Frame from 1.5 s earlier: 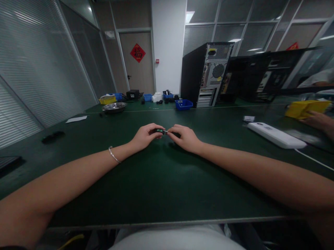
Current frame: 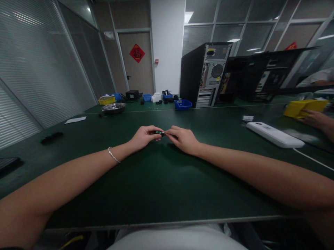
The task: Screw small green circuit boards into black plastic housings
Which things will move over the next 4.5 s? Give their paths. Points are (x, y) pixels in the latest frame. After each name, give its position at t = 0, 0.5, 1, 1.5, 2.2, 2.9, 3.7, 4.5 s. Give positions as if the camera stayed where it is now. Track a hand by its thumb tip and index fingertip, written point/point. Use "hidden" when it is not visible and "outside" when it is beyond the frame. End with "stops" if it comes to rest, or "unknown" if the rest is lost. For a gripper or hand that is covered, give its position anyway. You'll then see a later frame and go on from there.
left hand: (162, 137)/(165, 132) (162, 137)/(166, 133) (163, 137)/(165, 132) (161, 130)/(164, 126) (164, 135)/(167, 129) (164, 134)/(164, 128) (164, 134)/(165, 130) (162, 136)/(161, 133)

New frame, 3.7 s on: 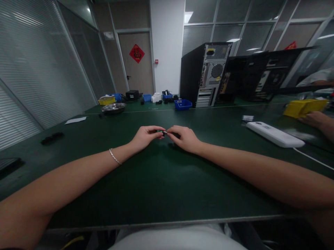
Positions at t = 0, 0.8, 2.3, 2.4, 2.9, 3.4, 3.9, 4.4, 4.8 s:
black plastic housing: (162, 133) (160, 137) (160, 142) (160, 142) (163, 136) (163, 134) (162, 130) (159, 131) (159, 133)
small green circuit board: (160, 131) hidden hidden hidden (169, 135) (165, 133) (163, 129) (159, 131) (160, 133)
left hand: (164, 134)/(165, 130) (162, 136)/(161, 133) (165, 150)/(166, 140) (164, 149)/(166, 140) (164, 144)/(165, 133) (167, 139)/(166, 131) (165, 133)/(167, 129) (160, 130)/(165, 129) (163, 135)/(166, 131)
right hand: (169, 135)/(165, 135) (172, 133)/(170, 133) (169, 149)/(167, 140) (169, 150)/(167, 142) (169, 139)/(167, 134) (168, 138)/(167, 132) (167, 136)/(165, 127) (171, 135)/(169, 135) (171, 136)/(168, 135)

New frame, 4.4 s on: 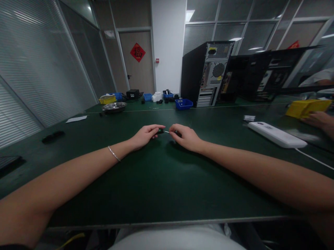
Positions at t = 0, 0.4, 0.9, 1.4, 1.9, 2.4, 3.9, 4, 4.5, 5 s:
left hand: (161, 130)/(166, 128) (163, 135)/(167, 130) (163, 137)/(166, 131) (163, 137)/(166, 132) (163, 137)/(167, 134) (164, 138)/(167, 132) (161, 132)/(167, 130) (162, 133)/(168, 131) (161, 131)/(166, 127) (165, 138)/(165, 129)

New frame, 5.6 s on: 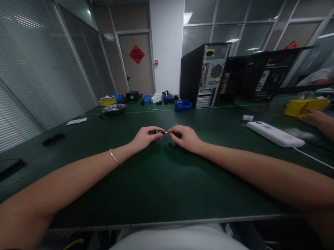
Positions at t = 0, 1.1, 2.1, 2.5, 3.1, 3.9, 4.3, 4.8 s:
black plastic housing: (159, 133) (158, 134) (160, 141) (164, 143) (164, 137) (162, 136) stops
small green circuit board: (158, 132) (159, 134) (166, 144) (176, 152) (174, 149) (172, 143) (166, 134) (166, 134)
small black-handled screwdriver: (175, 134) (175, 137) (176, 132) (177, 133) (179, 146) (177, 137) (174, 133) (175, 134)
left hand: (163, 136)/(165, 132) (164, 139)/(166, 135) (165, 142)/(168, 141) (167, 142)/(168, 139) (165, 145)/(168, 134) (164, 144)/(167, 133) (168, 144)/(167, 133) (168, 141)/(168, 131)
right hand: (171, 135)/(167, 134) (170, 138)/(166, 137) (172, 133)/(169, 133) (172, 134)/(169, 135) (177, 157)/(174, 151) (175, 148)/(171, 143) (167, 139)/(166, 134) (168, 138)/(167, 133)

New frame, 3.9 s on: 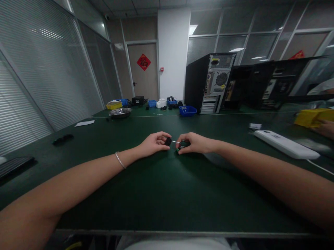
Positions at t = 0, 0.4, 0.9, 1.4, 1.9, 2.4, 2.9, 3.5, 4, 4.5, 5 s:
small green circuit board: (177, 149) (172, 140) (172, 140) (168, 138) (167, 138) (167, 139) (166, 137) (167, 139) (166, 142) stops
left hand: (170, 150)/(172, 139) (173, 150)/(173, 138) (174, 147)/(174, 137) (171, 139)/(172, 138) (169, 140)/(171, 140) (171, 143)/(175, 137) (169, 140)/(173, 137) (169, 142)/(173, 138) (169, 145)/(173, 142) stops
right hand: (180, 154)/(177, 149) (172, 144)/(172, 139) (173, 144)/(173, 139) (174, 144)/(171, 135) (175, 142)/(173, 136) (175, 141)/(174, 144) (176, 140)/(175, 143) (176, 142)/(174, 144) (175, 144)/(174, 145) stops

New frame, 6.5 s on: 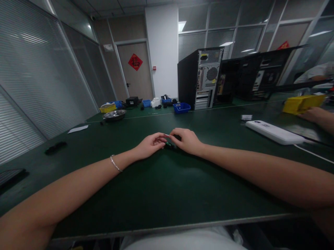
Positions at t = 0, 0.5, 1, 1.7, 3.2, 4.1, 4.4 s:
black plastic housing: (168, 143) (161, 138) (161, 139) (160, 139) (160, 140) hidden hidden
left hand: (165, 145)/(169, 138) (163, 142)/(163, 138) (163, 142)/(167, 137) (164, 141)/(166, 137) (165, 143)/(166, 139) (163, 146)/(168, 149) (166, 153)/(173, 156)

